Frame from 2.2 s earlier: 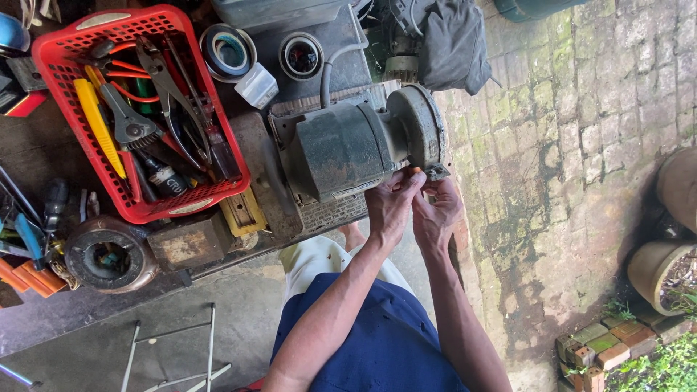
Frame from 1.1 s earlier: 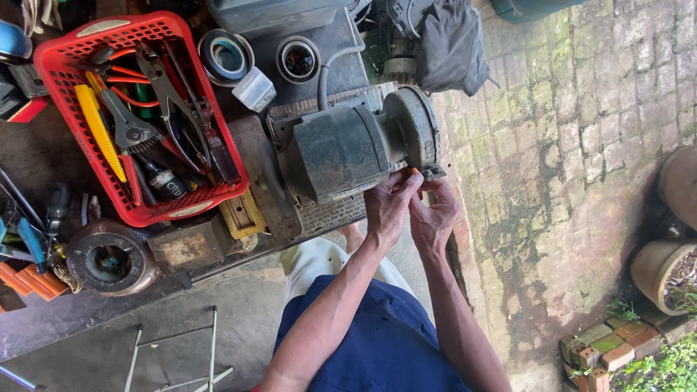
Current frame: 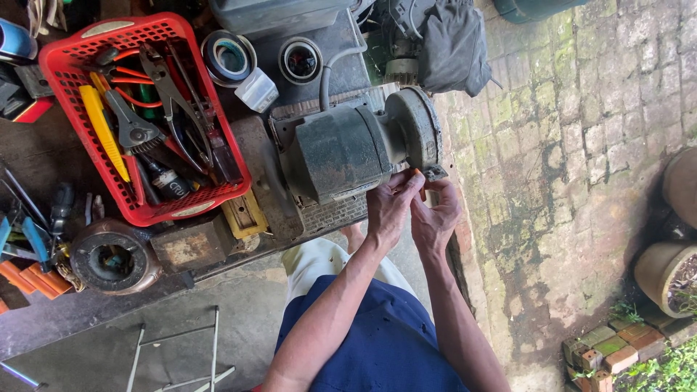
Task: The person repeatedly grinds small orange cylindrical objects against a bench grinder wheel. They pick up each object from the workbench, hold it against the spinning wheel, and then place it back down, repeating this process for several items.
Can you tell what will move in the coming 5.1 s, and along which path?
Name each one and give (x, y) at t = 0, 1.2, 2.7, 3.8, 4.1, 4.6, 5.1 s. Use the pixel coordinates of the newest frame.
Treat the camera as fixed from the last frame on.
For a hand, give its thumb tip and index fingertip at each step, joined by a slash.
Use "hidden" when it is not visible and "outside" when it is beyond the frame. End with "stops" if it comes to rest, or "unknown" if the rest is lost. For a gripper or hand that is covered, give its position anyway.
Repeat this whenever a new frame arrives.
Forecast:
orange cylindrical battery cell: (417, 174) (414, 178) (405, 181) (292, 219) (289, 224) (277, 257) (54, 343)
left hand: (423, 175)/(420, 170) (420, 182)/(421, 173) (410, 187)/(407, 178) (309, 219)/(297, 217) (300, 223)/(296, 218) (279, 254)/(268, 256) (68, 336)/(57, 335)
right hand: (413, 181)/(421, 181) (411, 187)/(418, 182) (402, 193)/(416, 185) (297, 231)/(300, 220) (278, 230)/(277, 221) (268, 267)/(273, 265) (330, 276)/(331, 268)

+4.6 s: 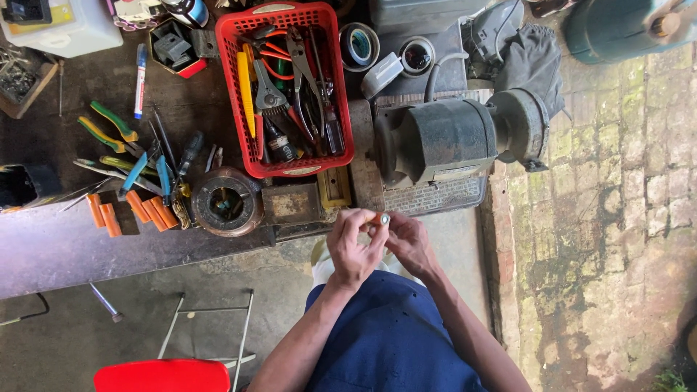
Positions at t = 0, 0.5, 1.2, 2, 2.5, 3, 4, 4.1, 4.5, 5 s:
orange cylindrical battery cell: (380, 219) (192, 254) (100, 213) (136, 221) (136, 221) (136, 221) hidden hidden hidden hidden
orange cylindrical battery cell: (137, 206) (137, 206) (215, 226) (343, 259) (447, 227) (510, 180) (511, 169) stops
left hand: (383, 216)/(375, 214) (201, 251)/(189, 250) (131, 199)/(132, 202) (346, 259)/(345, 249) (464, 232)/(464, 220) (526, 182)/(515, 175) (524, 168)/(518, 168) (523, 168)/(518, 168) stops
right hand: (366, 229)/(368, 229) (399, 261)/(398, 255) (412, 263)/(415, 259) (368, 266)/(368, 246) (438, 238)/(444, 228) (509, 192)/(515, 184) (508, 176)/(511, 181) stops

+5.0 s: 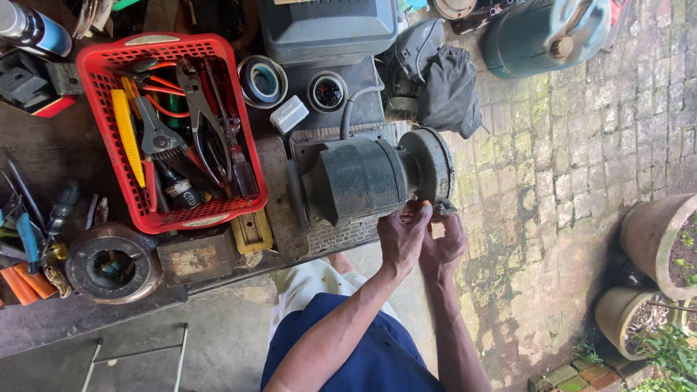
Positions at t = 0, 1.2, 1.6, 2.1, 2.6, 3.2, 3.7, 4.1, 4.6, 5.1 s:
orange cylindrical battery cell: (425, 204) (425, 204) (426, 205) (426, 205) (428, 206) (426, 233) (424, 213) (428, 208) stops
left hand: (430, 206)/(429, 210) (429, 207)/(429, 212) (429, 207)/(429, 211) (432, 204)/(433, 212) (431, 205)/(434, 215) (432, 239)/(426, 229) (436, 216)/(430, 213) (435, 213)/(431, 209) stops
right hand: (424, 213)/(428, 217) (427, 213)/(430, 220) (425, 211)/(429, 218) (423, 215)/(428, 221) (427, 214)/(428, 220) (417, 235)/(422, 222) (424, 217)/(426, 212) (423, 213)/(428, 212) (424, 209)/(425, 215) (422, 207)/(427, 216)

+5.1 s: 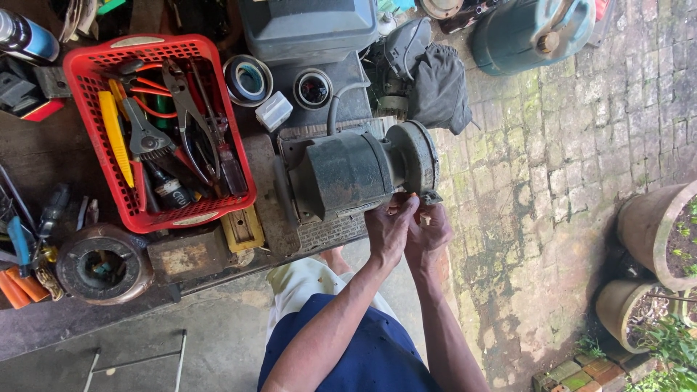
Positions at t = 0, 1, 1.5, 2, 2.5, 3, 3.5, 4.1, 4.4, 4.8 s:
orange cylindrical battery cell: (413, 196) (422, 218) (411, 201) (413, 198) (412, 197) (414, 198) (413, 198) (414, 200) (414, 201) (416, 208)
left hand: (417, 199)/(414, 196) (416, 210)/(417, 219) (419, 205)/(416, 204) (422, 201)/(419, 199) (419, 199)/(415, 195) stops
right hand: (409, 199)/(414, 208) (410, 221)/(417, 212) (408, 210)/(413, 208) stops

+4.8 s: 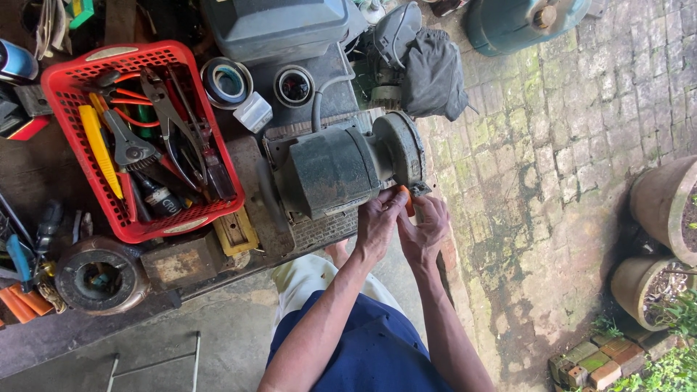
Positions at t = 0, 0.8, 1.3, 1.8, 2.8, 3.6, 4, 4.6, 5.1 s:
orange cylindrical battery cell: (407, 200) (405, 197) (403, 193) (403, 191) (403, 191) (405, 200) (398, 221) (287, 241) (281, 237)
left hand: (406, 193)/(405, 185) (418, 200)/(408, 191) (417, 193)/(409, 193) (416, 192)/(410, 193) (409, 191)/(408, 187) (412, 205)/(412, 195) (406, 229)/(404, 215) (297, 244)/(293, 238) (291, 241)/(289, 233)
right hand: (399, 202)/(408, 202) (403, 210)/(406, 198) (403, 205)/(403, 196) (402, 203)/(401, 199) (403, 201)/(407, 200) (397, 208)/(406, 203) (389, 226)/(395, 218) (287, 253)/(291, 247) (281, 245)/(285, 243)

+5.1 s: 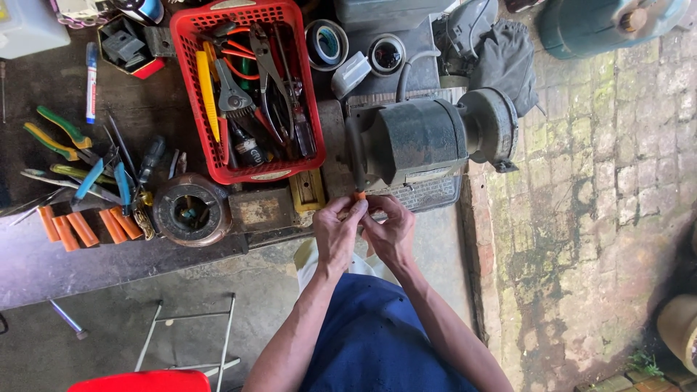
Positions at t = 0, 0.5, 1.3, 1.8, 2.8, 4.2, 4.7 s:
orange cylindrical battery cell: (359, 197) (364, 206) (362, 215) (364, 201) (359, 225) (219, 275) (87, 221)
left hand: (371, 200)/(368, 194) (375, 206)/(379, 215) (359, 224)/(363, 212) (364, 216)/(363, 205) (357, 227)/(356, 219) (214, 273)/(202, 250) (94, 238)/(85, 224)
right hand: (358, 204)/(361, 204) (368, 209)/(375, 209) (357, 222)/(361, 212) (360, 203)/(360, 197) (363, 224)/(359, 212) (330, 262)/(332, 278) (343, 268)/(344, 261)

